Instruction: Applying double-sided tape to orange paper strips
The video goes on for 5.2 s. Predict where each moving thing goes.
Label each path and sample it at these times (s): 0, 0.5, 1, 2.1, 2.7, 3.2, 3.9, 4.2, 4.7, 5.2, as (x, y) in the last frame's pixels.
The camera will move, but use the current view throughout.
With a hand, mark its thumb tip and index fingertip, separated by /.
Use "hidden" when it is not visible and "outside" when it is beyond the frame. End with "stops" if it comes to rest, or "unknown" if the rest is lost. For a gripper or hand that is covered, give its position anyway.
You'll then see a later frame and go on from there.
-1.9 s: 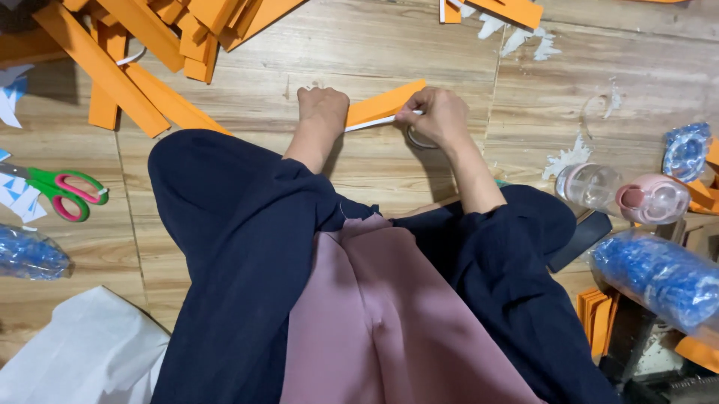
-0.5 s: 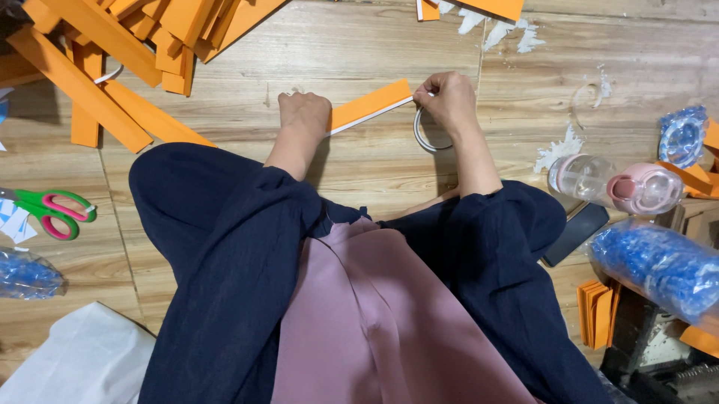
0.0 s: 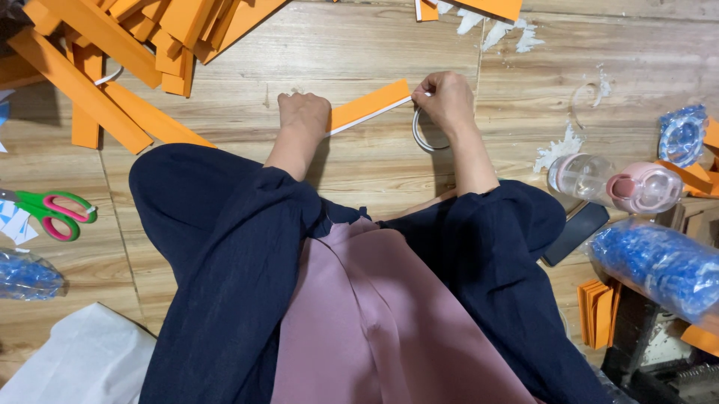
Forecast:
white double-sided tape roll: (431, 128) (424, 139) (421, 143) (418, 196) (403, 163) (409, 159) (405, 155) (413, 157) (398, 171) (401, 172)
orange paper strip: (362, 109) (354, 107) (351, 107) (337, 117) (322, 109) outside outside outside hidden hidden
orange paper strip: hidden hidden hidden hidden hidden hidden outside (344, 95) (346, 113) (346, 118)
left hand: (312, 125)/(317, 115) (400, 154)/(394, 107) (401, 162)/(385, 108) (346, 129)/(341, 125) (334, 126)/(327, 121) unknown
right hand: (417, 96)/(420, 98) (412, 104)/(417, 105) (411, 109)/(413, 110) (391, 152)/(404, 127) (385, 124)/(392, 118) (394, 118)/(401, 108) (392, 120)/(395, 117) (404, 120)/(407, 114) (381, 136)/(376, 110) (376, 143)/(373, 122)

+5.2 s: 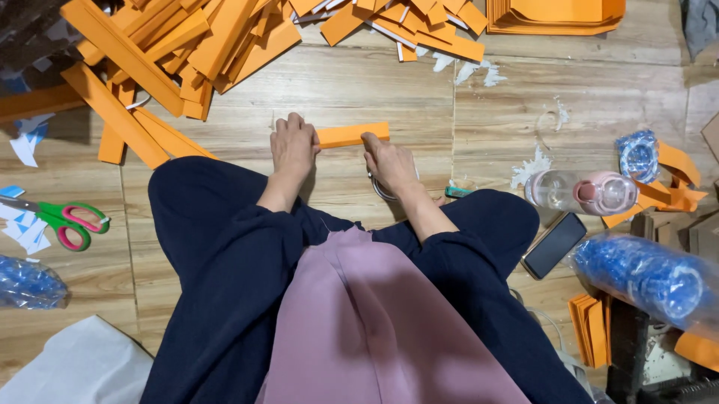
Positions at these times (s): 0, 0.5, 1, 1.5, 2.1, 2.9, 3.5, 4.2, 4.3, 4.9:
orange paper strip: (342, 136) (342, 138) (316, 105) (301, 91) stops
orange paper strip: hidden hidden (341, 135) (348, 145) (351, 146) (318, 116) (302, 109) stops
orange paper strip: hidden hidden (341, 135) (348, 144) (350, 145) (352, 144) (354, 141) (348, 153) (353, 150) (340, 146)
left hand: (319, 150)/(312, 137) (321, 155)/(313, 138) (294, 123)/(289, 121) (335, 160)/(327, 145) (336, 160)/(329, 150) (330, 156)/(324, 148) (322, 160)/(318, 152) (316, 149)/(318, 142) (332, 157)/(334, 142) (360, 157)/(353, 146)
right hand: (368, 156)/(365, 138) (370, 158)/(367, 137) (372, 157)/(369, 139) (363, 154)/(365, 144) (367, 152)/(370, 143) (381, 141)/(385, 138) (372, 173)/(376, 175) (400, 159)/(400, 153) (387, 158)/(387, 147) (368, 153)/(373, 149)

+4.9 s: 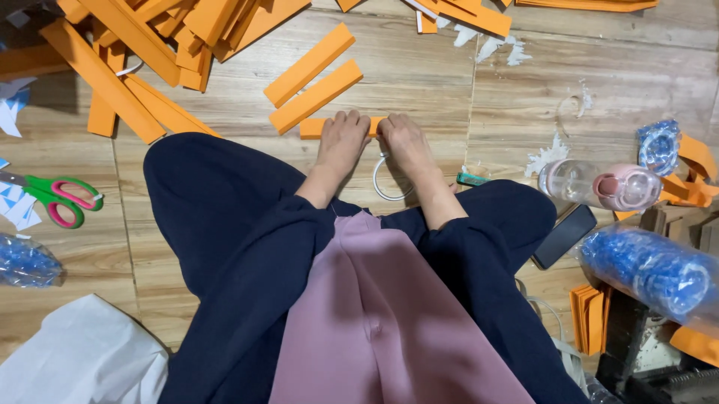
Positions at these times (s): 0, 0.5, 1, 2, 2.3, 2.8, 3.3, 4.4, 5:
white double-sided tape roll: (393, 177) (393, 177) (393, 177) (393, 177) (393, 177) (393, 177) (393, 177) (359, 177) (350, 167)
orange paper strip: (348, 127) (348, 128) (350, 127) (349, 126) (350, 125) (351, 125) (358, 125) (367, 124) (367, 125)
left hand: (369, 140)/(362, 128) (369, 135)/(361, 132) (369, 132)/(361, 118) (356, 125)/(360, 118) (357, 127)/(359, 119) (316, 136)/(300, 122) (314, 140)/(310, 138) (329, 141)/(329, 136) (325, 138)/(330, 136)
right hand: (378, 137)/(383, 133) (381, 136)/(385, 131) (386, 131)/(392, 124) (406, 125)/(404, 122) (403, 124)/(395, 124) (385, 151)/(380, 132) (410, 145)/(414, 124) (347, 151)/(350, 153) (338, 144)/(341, 140)

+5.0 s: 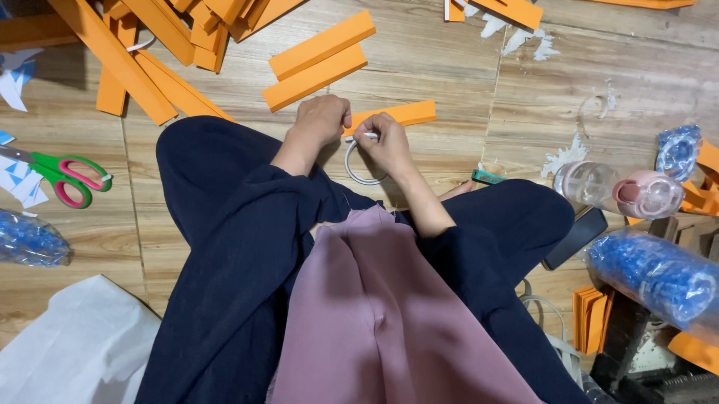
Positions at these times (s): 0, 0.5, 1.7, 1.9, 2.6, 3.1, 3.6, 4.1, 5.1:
white double-sided tape roll: (366, 160) (360, 161) (452, 142) (457, 142) (454, 145) (447, 144) (466, 142) (472, 127) (450, 145)
orange paper strip: (315, 77) (315, 77) (315, 77) (315, 77) (315, 77) (315, 77) (315, 77) (315, 77) (373, 95)
orange paper strip: (385, 117) (385, 116) (386, 116) (386, 115) (385, 116) (389, 114) (373, 121) (374, 121) (423, 37)
left hand: (341, 128)/(346, 127) (333, 127)/(347, 128) (336, 111)/(340, 112) (335, 113)/(340, 113) (333, 115)/(339, 113) (358, 117)/(360, 109) (423, 172)/(421, 120) (421, 173)/(421, 121) unknown
right hand: (356, 136)/(359, 132) (351, 133)/(354, 130) (429, 118)/(435, 115) (438, 118)/(443, 116) (440, 115)/(442, 113) (435, 114)/(440, 115) (421, 122)/(426, 121) (432, 116)/(431, 116) (443, 114)/(463, 96)

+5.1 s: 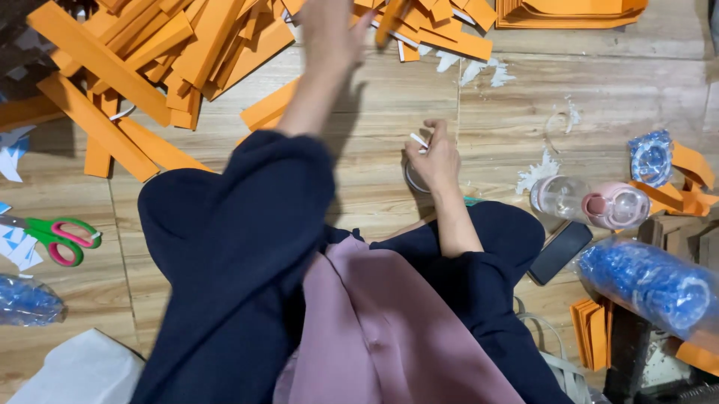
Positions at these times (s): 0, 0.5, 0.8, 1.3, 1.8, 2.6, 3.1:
white double-sided tape roll: (421, 171) (391, 186) (385, 184) (354, 181) (351, 178) (391, 156) (431, 147)
orange paper strip: (334, 132) (361, 137) stops
orange paper strip: (380, 77) (402, 28) (402, 28) (402, 28) hidden hidden hidden
right hand: (409, 143)/(427, 125) (372, 167)/(380, 162) (369, 156)/(374, 160) (332, 156)/(336, 158) (329, 156)/(334, 160) (368, 142)/(373, 139) (409, 131)/(413, 127)

